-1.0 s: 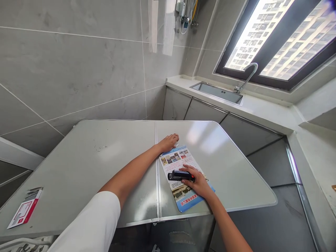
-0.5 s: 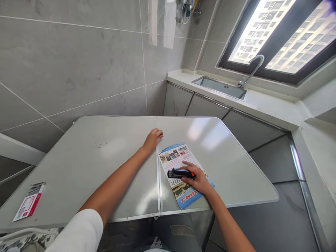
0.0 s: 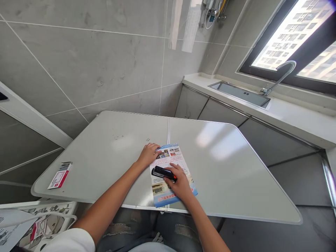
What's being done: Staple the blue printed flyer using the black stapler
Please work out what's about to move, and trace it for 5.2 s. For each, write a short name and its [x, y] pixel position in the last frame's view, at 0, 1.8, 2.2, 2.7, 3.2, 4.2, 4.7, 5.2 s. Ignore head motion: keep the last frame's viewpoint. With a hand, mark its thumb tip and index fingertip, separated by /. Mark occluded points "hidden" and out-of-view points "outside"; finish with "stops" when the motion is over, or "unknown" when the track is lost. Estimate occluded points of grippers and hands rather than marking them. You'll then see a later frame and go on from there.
blue printed flyer: [171, 175] [138, 181] [138, 181] [138, 181] [138, 181] [144, 180] [145, 181] [146, 178]
black stapler with orange button: [164, 174] [122, 185] [122, 185] [122, 185] [122, 185] [122, 185] [122, 185] [133, 179]
left hand: [157, 149]/[160, 148] [29, 247]/outside unknown
right hand: [167, 178]/[165, 170] [162, 208]/[166, 205] [166, 216]/[169, 214] [167, 205]/[172, 205] [141, 189]/[148, 175] [145, 190]/[149, 181] [159, 185]/[165, 179] [160, 184]/[156, 178]

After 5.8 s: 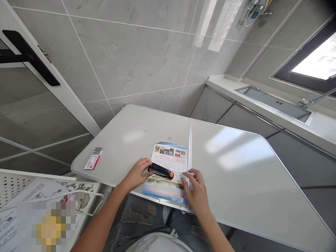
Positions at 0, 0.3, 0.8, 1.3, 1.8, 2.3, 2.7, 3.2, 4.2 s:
black stapler with orange button: [161, 171] [160, 172] [163, 172] [163, 173] [158, 176] [169, 169] [167, 168] [189, 174] [189, 174]
left hand: [152, 172]/[155, 168] [153, 172]/[154, 167] [153, 172]/[154, 167] [153, 173]/[154, 167] [137, 162]/[142, 158] [136, 167]/[138, 163] [155, 181]/[156, 177] [150, 171]/[153, 171] [156, 174]/[158, 170]
right hand: [183, 180]/[180, 175] [167, 180]/[166, 170] [175, 179]/[173, 176] [171, 179]/[172, 170] [166, 185]/[156, 181] [172, 175]/[171, 169] [167, 185]/[166, 176] [184, 181]/[183, 175] [196, 179]/[188, 171]

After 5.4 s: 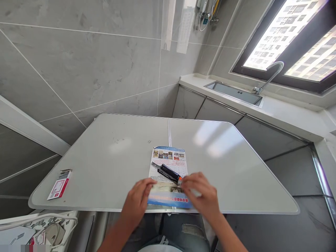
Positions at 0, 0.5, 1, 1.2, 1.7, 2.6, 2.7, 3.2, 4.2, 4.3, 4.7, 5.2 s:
left hand: [150, 186]/[154, 182] [138, 180]/[139, 173] [143, 156]/[146, 156] [149, 144]/[152, 139] [143, 158]/[148, 151] [154, 167]/[157, 168] [155, 168]/[159, 167] [155, 170]/[157, 170] [156, 172]/[157, 173] [155, 174]/[157, 175] stops
right hand: [186, 183]/[183, 184] [195, 141]/[195, 143] [199, 159]/[200, 164] [199, 158]/[200, 164] [195, 158]/[197, 166] [171, 182]/[166, 170] stops

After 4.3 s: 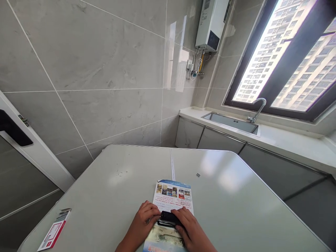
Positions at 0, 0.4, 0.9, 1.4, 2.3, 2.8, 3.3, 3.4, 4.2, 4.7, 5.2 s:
black stapler with orange button: [171, 219] [170, 219] [170, 218] [172, 219] [176, 240] [210, 213] [208, 205] [208, 205] [203, 203] stops
left hand: [159, 216]/[161, 217] [159, 220]/[160, 221] [158, 218]/[160, 220] [149, 221]/[153, 222] [165, 240]/[162, 234] [163, 225]/[167, 211] [164, 227]/[166, 211] stops
right hand: [177, 227]/[171, 212] [178, 227]/[171, 212] [177, 227]/[171, 213] [177, 227]/[171, 213] [177, 251]/[173, 237] [213, 216]/[210, 206] [210, 207]/[206, 198] [208, 207]/[203, 198] [211, 210]/[196, 195] [209, 209]/[195, 195] [211, 213]/[196, 193]

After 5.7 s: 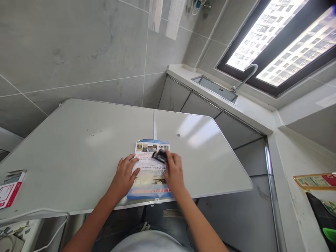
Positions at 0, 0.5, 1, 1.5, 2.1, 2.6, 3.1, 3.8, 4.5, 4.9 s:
blue printed flyer: [151, 169] [169, 170] [185, 168] [185, 168] [185, 168] [179, 171] [169, 167] [148, 175] [121, 169] [123, 168]
black stapler with orange button: [161, 157] [171, 165] [186, 165] [186, 165] [187, 165] [184, 167] [175, 163] [153, 173] [122, 170] [122, 170]
left hand: [138, 168]/[140, 161] [135, 165]/[136, 163] [136, 167]/[137, 165] [136, 167]/[137, 165] [162, 145]/[163, 145] [176, 134]/[178, 136] [135, 128]/[138, 127] [139, 145]/[142, 146] [119, 140]/[119, 138] [110, 136]/[111, 137]
right hand: [170, 165]/[167, 148] [179, 171]/[173, 158] [203, 158]/[203, 153] [204, 155]/[204, 158] [189, 168]/[193, 161] [189, 170]/[189, 162] [178, 164]/[176, 157] [156, 178]/[157, 173] [125, 177]/[128, 164] [199, 155]/[200, 160]

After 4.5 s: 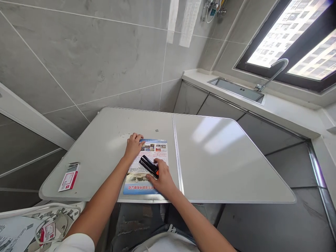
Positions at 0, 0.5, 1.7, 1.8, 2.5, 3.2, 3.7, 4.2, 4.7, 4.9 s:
blue printed flyer: [147, 167] [149, 166] [149, 166] [149, 166] [149, 166] [149, 164] [147, 164] [148, 165] [151, 165] [158, 167]
left hand: [143, 141]/[144, 139] [137, 137]/[137, 138] [137, 138]/[138, 139] [138, 138]/[138, 140] [142, 139]/[144, 139] [139, 140]/[142, 141] [139, 139]/[141, 140] [141, 140]/[143, 141] [142, 139]/[143, 143] [148, 139]/[149, 143]
right hand: [151, 174]/[153, 162] [223, 157]/[225, 163] unknown

